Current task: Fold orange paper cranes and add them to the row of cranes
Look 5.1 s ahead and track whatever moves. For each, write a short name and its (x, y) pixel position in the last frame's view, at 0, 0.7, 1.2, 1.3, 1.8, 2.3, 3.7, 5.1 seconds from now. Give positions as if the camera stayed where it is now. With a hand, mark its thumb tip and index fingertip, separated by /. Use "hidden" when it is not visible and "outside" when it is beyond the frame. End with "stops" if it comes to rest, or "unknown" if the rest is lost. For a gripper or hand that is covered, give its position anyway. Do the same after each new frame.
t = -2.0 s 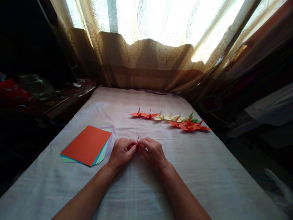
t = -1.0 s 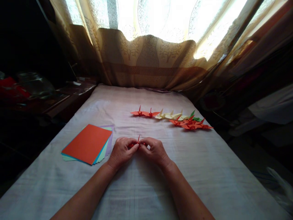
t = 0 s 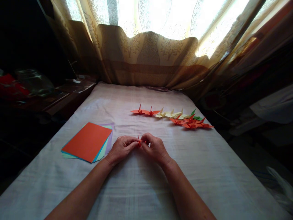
left hand: (138, 143)/(141, 143) (137, 142)/(137, 144) (134, 140)/(135, 143) (133, 140)/(134, 143) (135, 141)/(136, 143) (136, 142)/(136, 143) (137, 143)/(137, 145) (135, 141)/(137, 141)

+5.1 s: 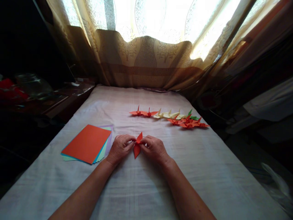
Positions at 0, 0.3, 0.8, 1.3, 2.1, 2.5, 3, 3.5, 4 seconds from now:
orange paper crane: (138, 144) (138, 144) (139, 142) (138, 139) (139, 141) (140, 142) (140, 141) (140, 140) (146, 135)
left hand: (134, 142)/(136, 142) (132, 142)/(134, 143) (137, 144)/(134, 146) (136, 140)/(134, 147) (136, 141)/(133, 148) (137, 143)/(134, 149) (136, 142)/(132, 148) (136, 141)/(131, 147) (134, 141)/(135, 137)
right hand: (140, 144)/(139, 144) (142, 144)/(140, 145) (142, 142)/(141, 143) (142, 143)/(141, 144) (142, 138)/(141, 138) (143, 138)/(141, 141) (146, 137)/(144, 140) (145, 137)/(145, 141) (152, 132)/(150, 134)

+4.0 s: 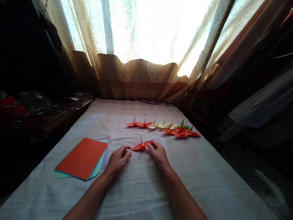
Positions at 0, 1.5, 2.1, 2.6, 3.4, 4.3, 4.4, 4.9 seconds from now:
orange paper crane: (142, 146) (156, 132) stops
right hand: (148, 143)/(147, 145) (158, 134)/(159, 137) (157, 134)/(159, 137) (162, 129)/(163, 129) (163, 130)/(163, 131) (158, 134)/(158, 135) (158, 134)/(158, 135) (157, 138)/(158, 140)

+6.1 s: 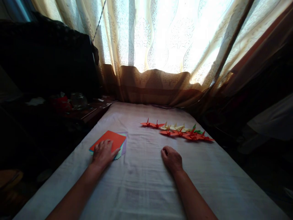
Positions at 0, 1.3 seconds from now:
left hand: (118, 148)/(115, 144) (111, 145)/(113, 147)

